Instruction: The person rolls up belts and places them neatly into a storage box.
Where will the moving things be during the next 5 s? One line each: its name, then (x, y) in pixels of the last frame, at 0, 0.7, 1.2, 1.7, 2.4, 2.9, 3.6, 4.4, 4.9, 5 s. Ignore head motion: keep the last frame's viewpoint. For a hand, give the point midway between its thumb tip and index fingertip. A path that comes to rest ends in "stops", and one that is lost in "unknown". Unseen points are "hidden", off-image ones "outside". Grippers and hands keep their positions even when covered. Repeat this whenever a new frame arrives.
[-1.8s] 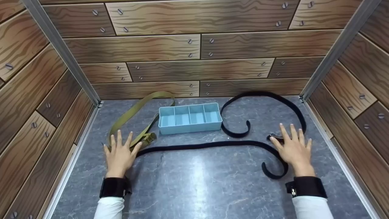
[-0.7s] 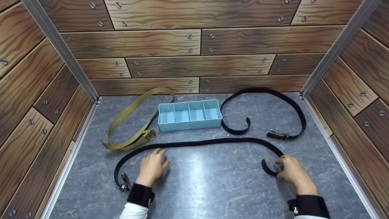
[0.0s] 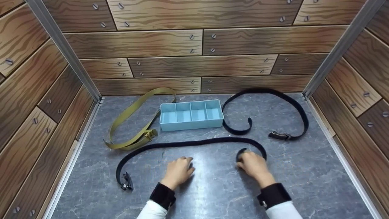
black belt with metal buckle: (201, 142) (201, 142) (201, 141) (198, 136) (193, 128) stops
left hand: (199, 164) (210, 160) (203, 161) (198, 160) (202, 164) (208, 161) (210, 169) (202, 163) (206, 164) (207, 164)
right hand: (242, 166) (217, 174) (220, 180) (220, 179) (217, 172) (215, 169) (215, 167) (209, 170) (212, 173) (212, 174)

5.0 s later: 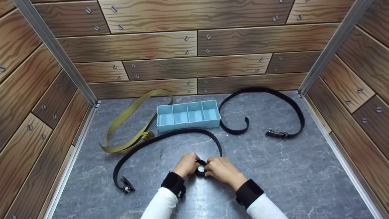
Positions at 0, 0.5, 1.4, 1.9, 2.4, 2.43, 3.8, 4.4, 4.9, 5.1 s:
black belt with metal buckle: (191, 130) (190, 132) (189, 133) (190, 133) (190, 134) (190, 134) (210, 139) (234, 133) (234, 136) (235, 137)
right hand: (211, 174) (210, 175) (209, 175) (210, 174) (212, 174) (212, 174) (231, 165) (244, 163) (228, 171) (218, 177)

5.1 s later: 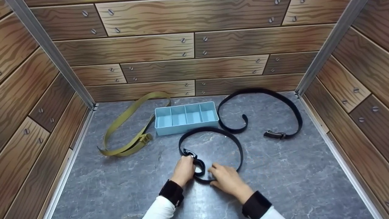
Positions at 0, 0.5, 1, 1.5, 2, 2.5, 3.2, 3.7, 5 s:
black belt with metal buckle: (233, 139) (233, 134) (231, 134) (231, 136) (230, 136) (228, 137) (228, 140) (226, 143) (204, 165)
right hand: (217, 179) (210, 173) (209, 177) (210, 177) (208, 176) (208, 177) (210, 179) (213, 181) (214, 177)

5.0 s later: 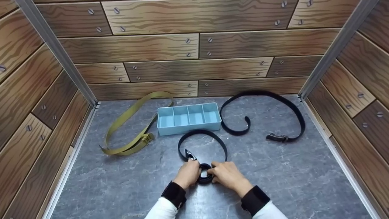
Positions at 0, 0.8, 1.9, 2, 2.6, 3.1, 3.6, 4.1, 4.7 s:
black belt with metal buckle: (205, 167) (205, 167) (209, 159) (207, 159) (206, 160) (205, 160) (204, 163) stops
left hand: (204, 171) (206, 169) (190, 170) (197, 169) (204, 163) (204, 164) (202, 165) stops

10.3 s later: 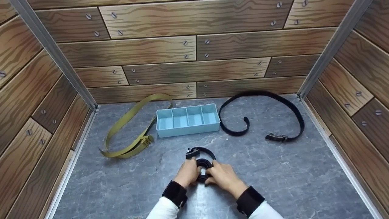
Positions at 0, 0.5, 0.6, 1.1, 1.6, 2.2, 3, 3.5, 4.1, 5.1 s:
right hand: (212, 180) (212, 181) (212, 181) (213, 178) (212, 179) (212, 179) (224, 159) (223, 153) (223, 182) (211, 180)

